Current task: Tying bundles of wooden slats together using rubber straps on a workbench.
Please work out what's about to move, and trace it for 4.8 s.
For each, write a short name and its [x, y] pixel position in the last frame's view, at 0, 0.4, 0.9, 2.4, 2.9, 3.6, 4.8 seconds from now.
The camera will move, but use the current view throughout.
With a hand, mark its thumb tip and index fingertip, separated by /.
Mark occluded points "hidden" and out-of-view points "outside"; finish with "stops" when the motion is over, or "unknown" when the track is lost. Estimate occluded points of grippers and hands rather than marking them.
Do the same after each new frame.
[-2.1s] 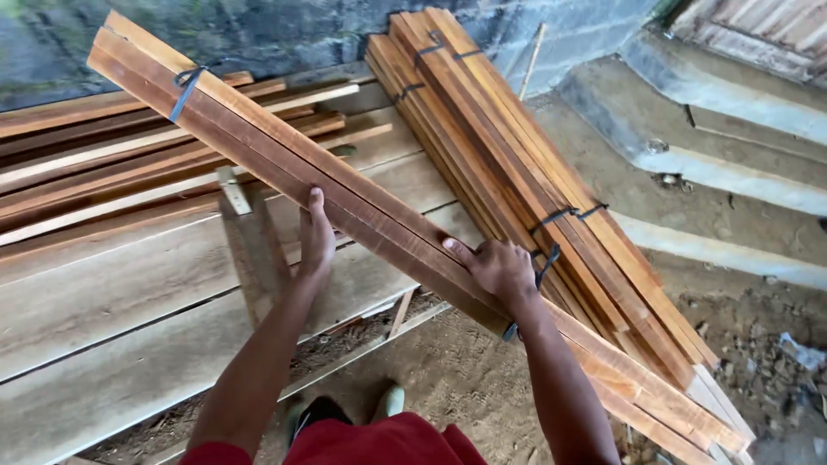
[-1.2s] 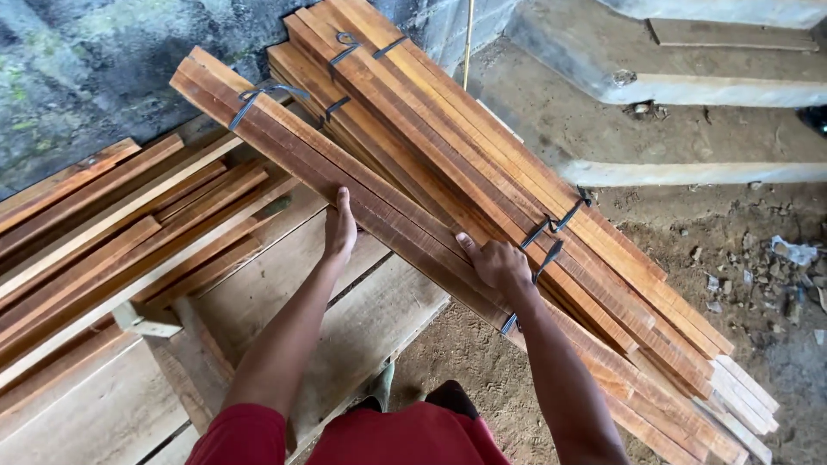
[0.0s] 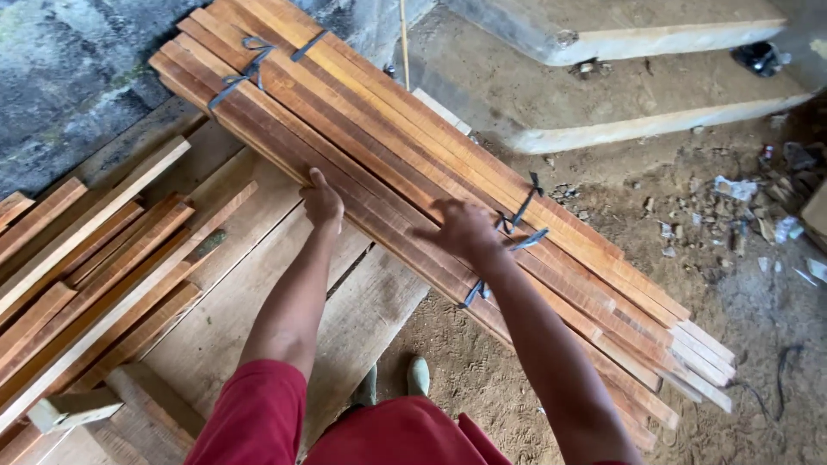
tied bundle of wooden slats: [394, 226] [393, 220] [397, 208] [417, 234] [406, 203] stops
left hand: [315, 166]/[313, 188] [345, 168]/[314, 178] [360, 185]/[326, 181] [428, 241]/[421, 216] [429, 277]/[422, 256] [193, 456]/[182, 415] outside
right hand: [412, 235]/[430, 210] [405, 265]/[395, 217] [400, 244]/[389, 210] [439, 233]/[440, 205] [434, 250]/[441, 225] [228, 428]/[239, 384] outside

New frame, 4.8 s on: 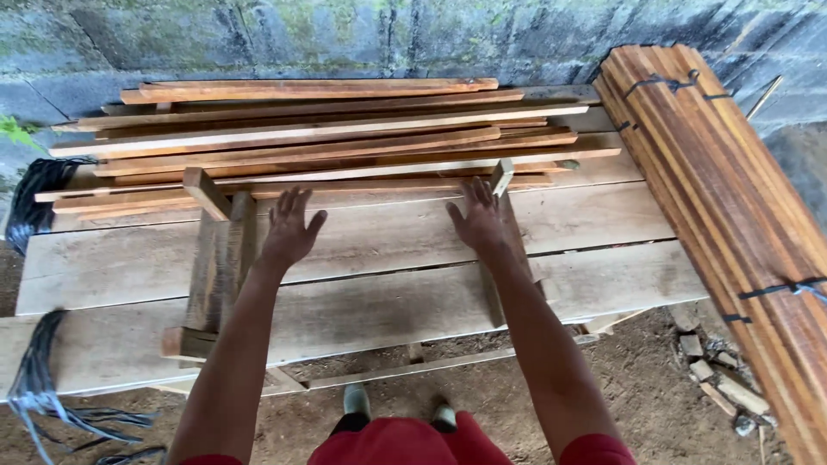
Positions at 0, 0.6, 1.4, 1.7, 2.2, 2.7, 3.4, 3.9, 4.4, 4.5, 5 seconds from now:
U-shaped wooden jig with brown posts: [220, 271] [225, 266] [234, 267] [226, 266] [219, 278] [219, 264] [232, 266] [234, 268] [185, 278] stops
left hand: [325, 213]/[310, 191] [255, 275]/[238, 245] [245, 236]/[239, 241] [239, 237]/[235, 244] [229, 254]/[233, 255] [224, 243]/[237, 219] [240, 280]/[247, 229] [257, 259]/[249, 231] [271, 216]/[271, 211] [272, 205]/[272, 197] [277, 140]/[267, 125]
right hand: [448, 209]/[458, 183] [477, 236]/[490, 214] [488, 242]/[498, 215] [490, 233]/[500, 220] [474, 237]/[495, 217] [478, 234]/[493, 219] [485, 261]/[497, 219] [488, 231]/[502, 216] [433, 179]/[443, 177] [421, 173]/[424, 170] [394, 118]/[402, 96]

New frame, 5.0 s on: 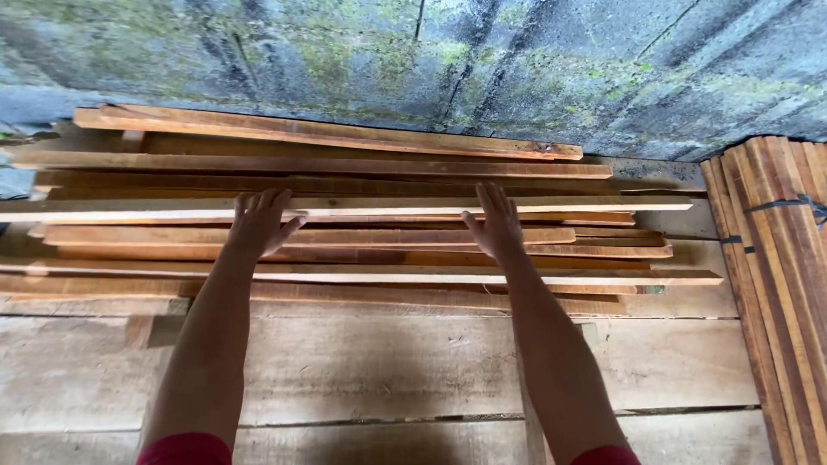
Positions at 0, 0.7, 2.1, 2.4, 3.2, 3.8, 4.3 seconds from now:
short orange-brown wooden slat: [320, 236] [320, 236] [320, 236] [331, 241] [336, 240] [338, 378] [347, 444]
reddish-brown wooden slat: [336, 137] [339, 125] [358, 170] stops
left hand: [301, 219]/[289, 192] [295, 155]/[285, 138] [294, 186]/[278, 161] [300, 256]/[294, 230] [276, 250]/[265, 231] [290, 405]/[247, 383] outside/[272, 438]
right hand: [463, 214]/[478, 184] [465, 161]/[475, 147] [451, 189]/[466, 178] [439, 248]/[443, 226] [501, 252]/[502, 233] [527, 371]/[540, 361] [489, 452]/[511, 426]

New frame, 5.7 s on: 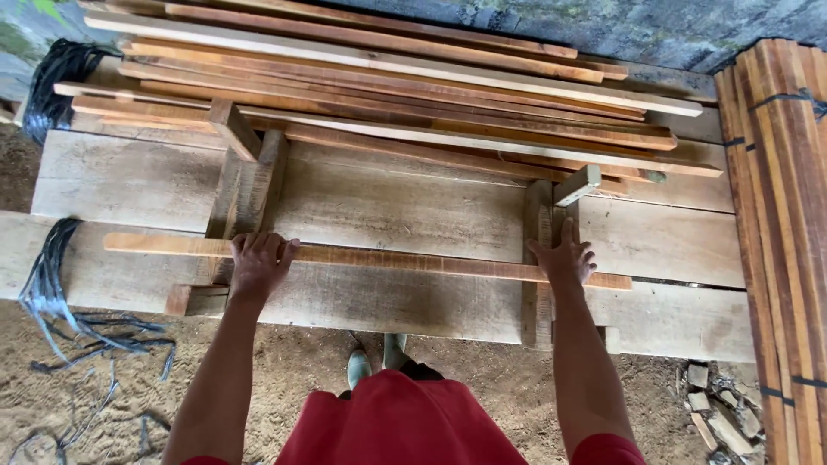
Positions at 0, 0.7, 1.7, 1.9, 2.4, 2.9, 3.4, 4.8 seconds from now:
short orange-brown wooden slat: [371, 258] [364, 264] [364, 299] [366, 301] [364, 296] [362, 289] [360, 290] [362, 281]
left hand: [297, 242]/[280, 252] [299, 243]/[290, 250] [297, 274]/[287, 283] [297, 275]/[290, 288] [357, 295]/[353, 292] [299, 265]/[286, 275] [296, 264]/[290, 272] [303, 233]/[298, 234]
right hand: [526, 237]/[571, 219] [481, 264]/[494, 270] [490, 293]/[500, 309] [486, 296]/[497, 313] [425, 307]/[427, 296] [505, 285]/[512, 304] [503, 288]/[505, 301] [513, 233]/[515, 241]

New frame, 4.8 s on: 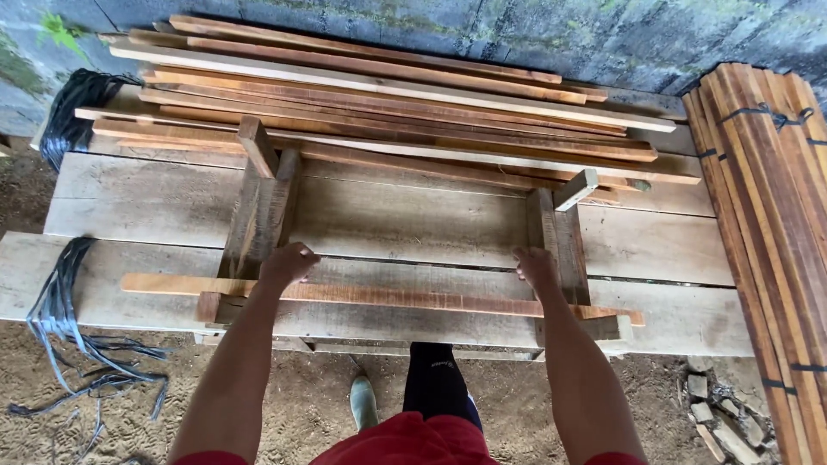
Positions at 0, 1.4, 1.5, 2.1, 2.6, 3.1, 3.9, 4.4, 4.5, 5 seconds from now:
long orange-brown wooden slat: [401, 127] [387, 141] [389, 141] [390, 151] [391, 135] [395, 198] [383, 257] [384, 255] [377, 256] [374, 254]
left hand: [317, 258]/[310, 261] [345, 142]/[334, 125] [349, 141]/[337, 124] [336, 151]/[330, 132] [332, 124]/[320, 112] [331, 204]/[305, 178] [336, 264]/[312, 237] [322, 251]/[311, 238] [324, 257]/[312, 239] [322, 260]/[303, 237]
right hand: [513, 253]/[515, 261] [473, 155]/[490, 140] [476, 153]/[491, 141] [483, 164]/[494, 147] [512, 151]/[524, 134] [516, 223]/[544, 204] [478, 278]/[506, 257] [489, 264]/[507, 252] [482, 270]/[502, 256] [480, 269]/[503, 257]

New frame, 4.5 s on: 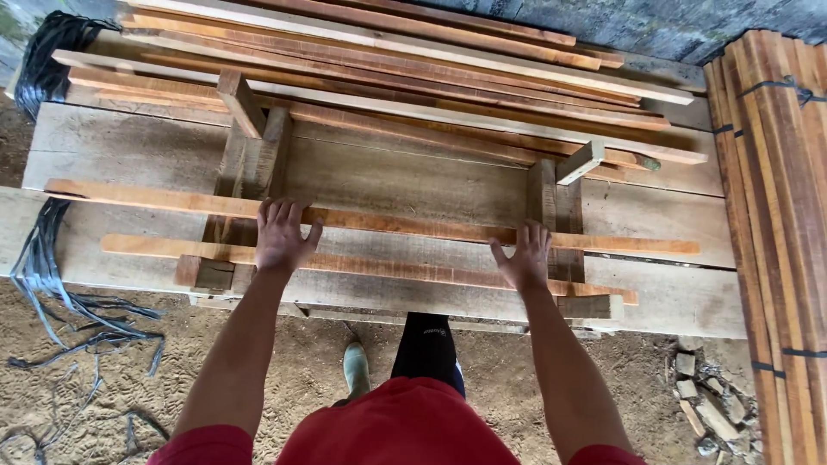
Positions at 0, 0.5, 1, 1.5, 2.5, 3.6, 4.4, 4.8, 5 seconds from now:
long orange-brown wooden slat: [377, 222] [374, 220] [372, 218] [373, 215] [371, 271] [380, 270] stops
left hand: [320, 222]/[307, 203] [318, 226]/[297, 200] [324, 227]/[303, 198] [330, 220]/[310, 198] [303, 279]/[301, 256] [309, 277]/[305, 257] [280, 272]/[283, 250] [286, 271]/[288, 248] [297, 282]/[287, 255]
right hand: [489, 240]/[512, 225] [487, 239]/[513, 227] [482, 242]/[505, 217] [486, 241]/[502, 219] [505, 298]/[510, 276] [504, 300]/[512, 276] [530, 300]/[529, 277] [528, 303]/[528, 278] [519, 304]/[525, 280]

